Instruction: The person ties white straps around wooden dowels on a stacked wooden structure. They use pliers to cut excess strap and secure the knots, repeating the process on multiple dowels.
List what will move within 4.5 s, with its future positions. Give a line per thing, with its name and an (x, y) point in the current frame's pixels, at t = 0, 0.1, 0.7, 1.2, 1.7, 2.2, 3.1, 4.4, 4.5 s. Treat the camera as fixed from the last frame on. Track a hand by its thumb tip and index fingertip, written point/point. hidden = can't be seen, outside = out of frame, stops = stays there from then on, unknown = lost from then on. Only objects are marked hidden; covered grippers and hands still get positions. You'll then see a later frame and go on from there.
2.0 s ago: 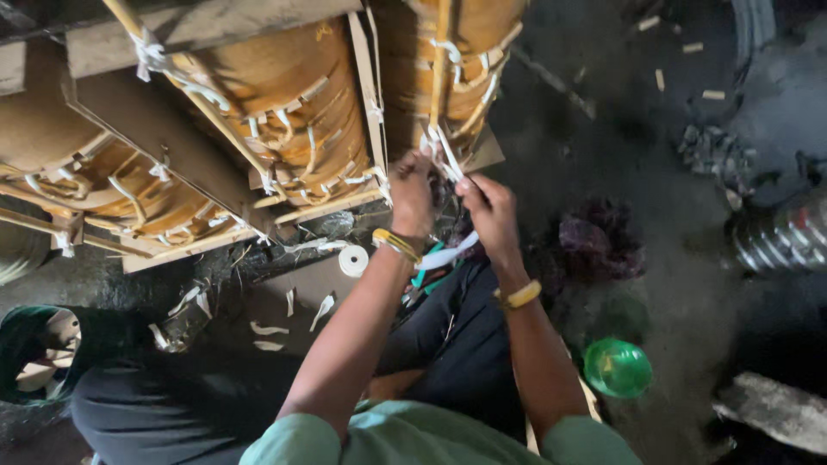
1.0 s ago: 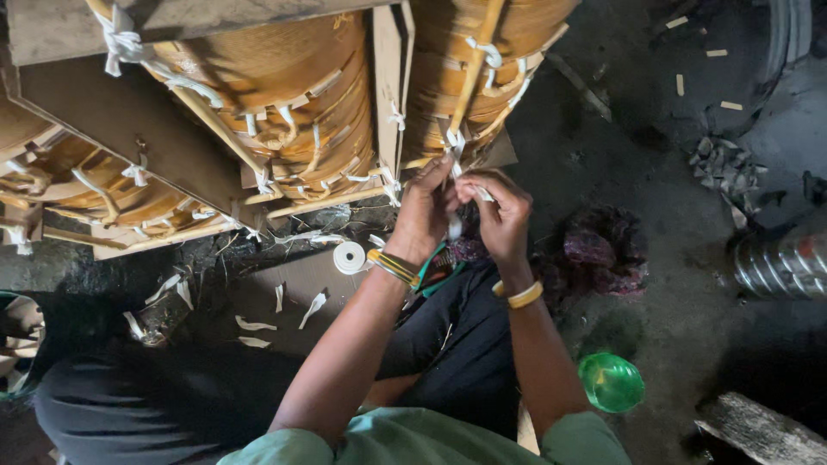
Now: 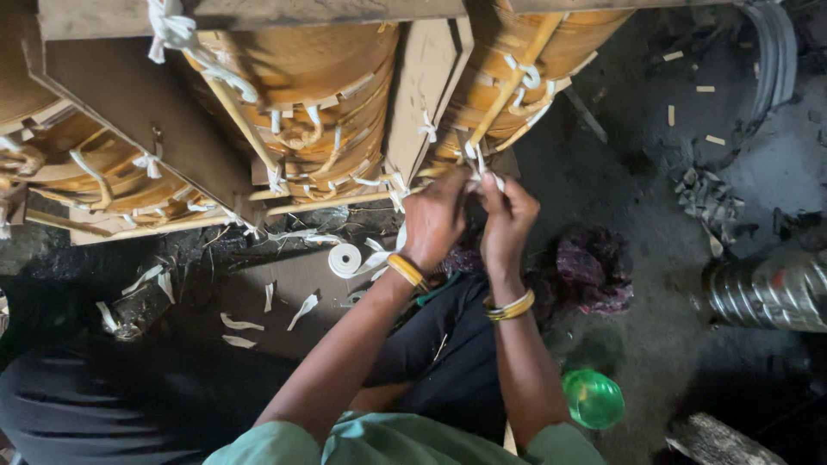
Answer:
white cloth strap: (478, 171) (475, 175) (474, 165) (478, 195) (470, 184) (468, 198) (472, 199) (478, 172) (479, 173)
teal-handled cutting pliers: (433, 292) (433, 292) (433, 292) (433, 292) (433, 292) (433, 292) hidden (528, 207) (521, 196)
left hand: (464, 192)/(464, 179) (458, 202)/(464, 180) (443, 203)/(446, 183) (467, 184)/(466, 171) (453, 174)/(451, 158) (443, 201)/(459, 171) (464, 180)/(462, 169) (475, 181)/(485, 191) (476, 179)/(490, 193)
right hand: (482, 182)/(477, 180) (492, 183)/(482, 194) (499, 166)/(487, 172) (489, 183)/(479, 175) (485, 184)/(480, 181) (471, 187)/(469, 182) (452, 254)/(462, 246) (522, 228)/(542, 224) (517, 218)/(541, 218)

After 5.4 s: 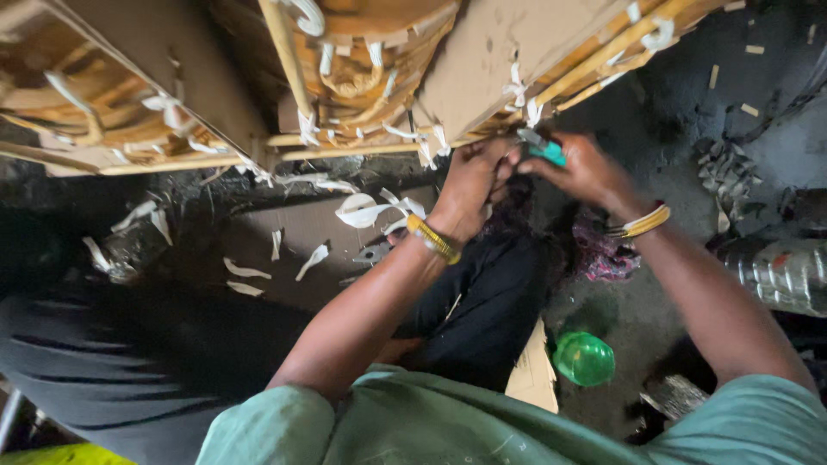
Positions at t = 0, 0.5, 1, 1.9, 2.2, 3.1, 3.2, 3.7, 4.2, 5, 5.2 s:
white cloth strap: (489, 179) (461, 220) (670, 131) outside outside (699, 9) (690, 10) outside outside outside outside
teal-handled cutting pliers: (543, 147) (433, 251) stops
left hand: (506, 145)/(507, 161) (469, 214)/(487, 216) outside (587, 38)/outside outside outside outside outside/(632, 13) outside (590, 52)/(633, 4) (646, 23)/(642, 19)
right hand: (523, 172)/(528, 147) (483, 231)/(475, 229) outside outside outside (709, 67)/(756, 29) (699, 73)/(711, 45) outside outside outside outside

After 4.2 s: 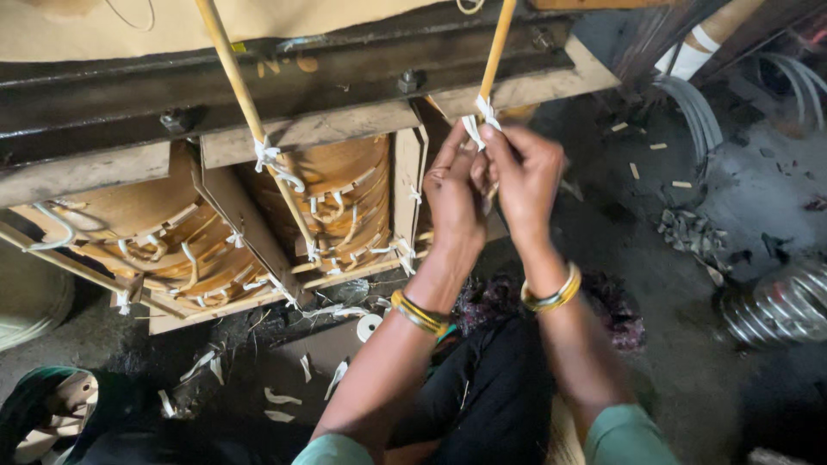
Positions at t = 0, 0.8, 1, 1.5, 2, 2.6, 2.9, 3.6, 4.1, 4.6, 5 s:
white cloth strap: (478, 125) (505, 90) (496, 113) (497, 131) (492, 166) (498, 152) (507, 106) (533, 94) (508, 123) (485, 150) (467, 170)
teal-handled cutting pliers: (433, 346) (433, 346) (433, 346) (433, 346) (433, 346) (433, 346) (433, 346) (433, 346) (464, 316) (500, 283) (533, 253)
left hand: (471, 145)/(469, 121) (467, 178)/(473, 152) (473, 158)/(473, 157) (498, 166)/(491, 163) (481, 148)/(491, 101) (472, 170)/(472, 155) (463, 200)/(471, 173) (475, 173)/(484, 153) unknown
right hand: (487, 132)/(485, 142) (546, 38)/(532, 54) (525, 99)/(515, 98) (517, 156)/(505, 140) (496, 141)/(501, 140) (518, 144)/(514, 142) (538, 62)/(529, 62) (564, 41)/(560, 49) (496, 273)/(494, 266) (400, 361)/(395, 339) (522, 259)/(513, 269)

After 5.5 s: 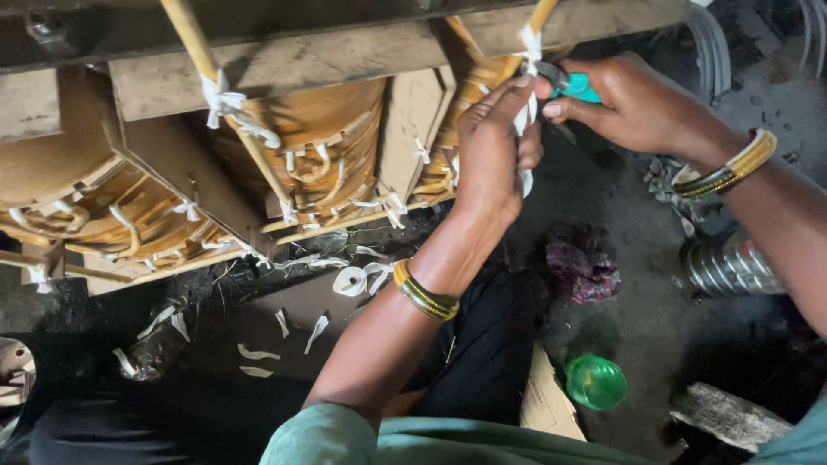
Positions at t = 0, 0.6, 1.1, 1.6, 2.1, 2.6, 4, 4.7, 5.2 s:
roll of white cloth tape: (350, 280) (350, 280) (350, 280) (328, 290) (151, 395) outside outside stops
white cloth strap: (525, 116) (506, 157) (264, 342) (304, 325) hidden hidden hidden hidden hidden
teal-handled cutting pliers: (569, 85) (556, 105) (415, 300) (386, 304) stops
tan paper strip: hidden hidden hidden hidden hidden hidden outside outside (213, 250)
left hand: (522, 83)/(542, 92) (518, 108)/(518, 122) (221, 357)/(237, 357) (285, 358)/(270, 339) (181, 387)/(129, 368) (16, 325)/outside outside unknown
right hand: (548, 114)/(554, 93) (542, 138)/(538, 106) (426, 307)/(424, 283) (341, 303)/(316, 278) (235, 392)/(206, 346) (28, 378)/(28, 379) (337, 310)/(332, 305) (354, 320)/(349, 313) (345, 371)/(355, 299)

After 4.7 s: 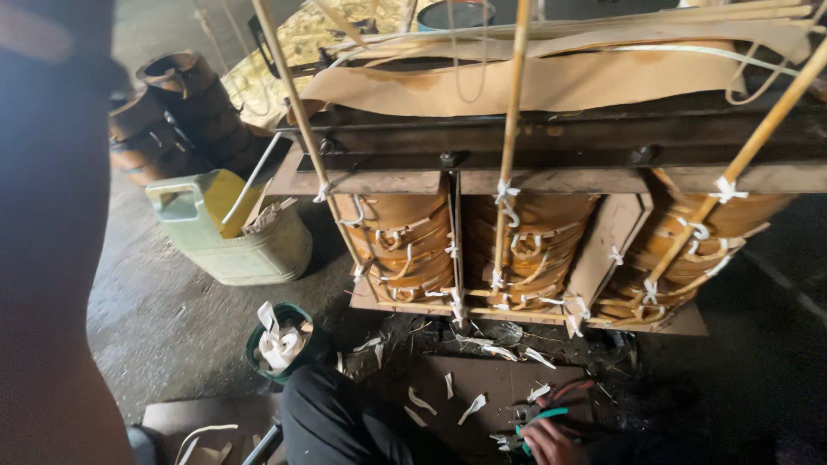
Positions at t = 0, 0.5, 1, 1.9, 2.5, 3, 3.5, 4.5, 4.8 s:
tan paper strip: (517, 83) (459, 296) (558, 445) outside outside outside outside outside outside
tan paper strip piece: hidden hidden hidden hidden hidden hidden (503, 450) (534, 445) (534, 445)
right hand: (514, 426)/(511, 418) (521, 421)/(547, 359) outside/(578, 406) outside outside outside outside/(598, 464) outside outside

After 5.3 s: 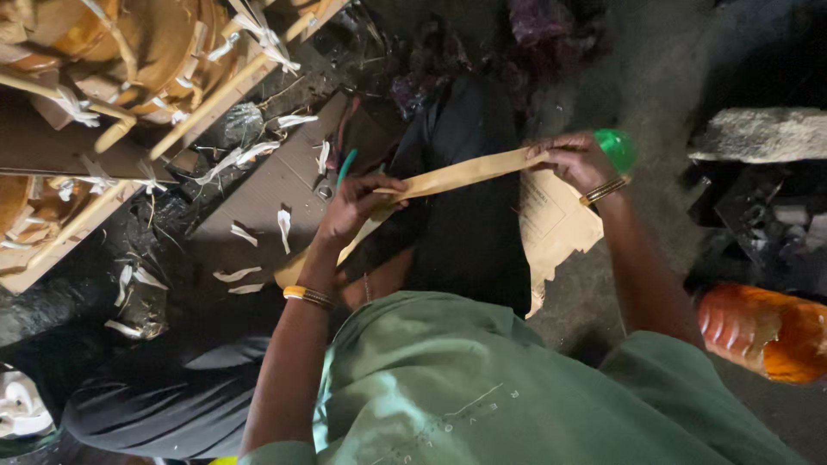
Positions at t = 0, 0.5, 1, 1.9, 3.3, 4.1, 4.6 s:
tan paper strip: (465, 172) (460, 182) (459, 181) (336, 218) (303, 148) (283, 93) (307, 101)
left hand: (387, 195)/(401, 189) (384, 209)/(394, 197) (405, 194)/(409, 186) (287, 248)/(290, 236) (233, 69)/(226, 61) (217, 53)/(209, 31) (250, 57)/(238, 33)
right hand: (545, 153)/(536, 151) (523, 153)/(525, 140) (514, 160)/(518, 156) (583, 158)/(606, 132) (271, 73)/(264, 75) (267, 84)/(256, 84) (283, 85)/(273, 84)

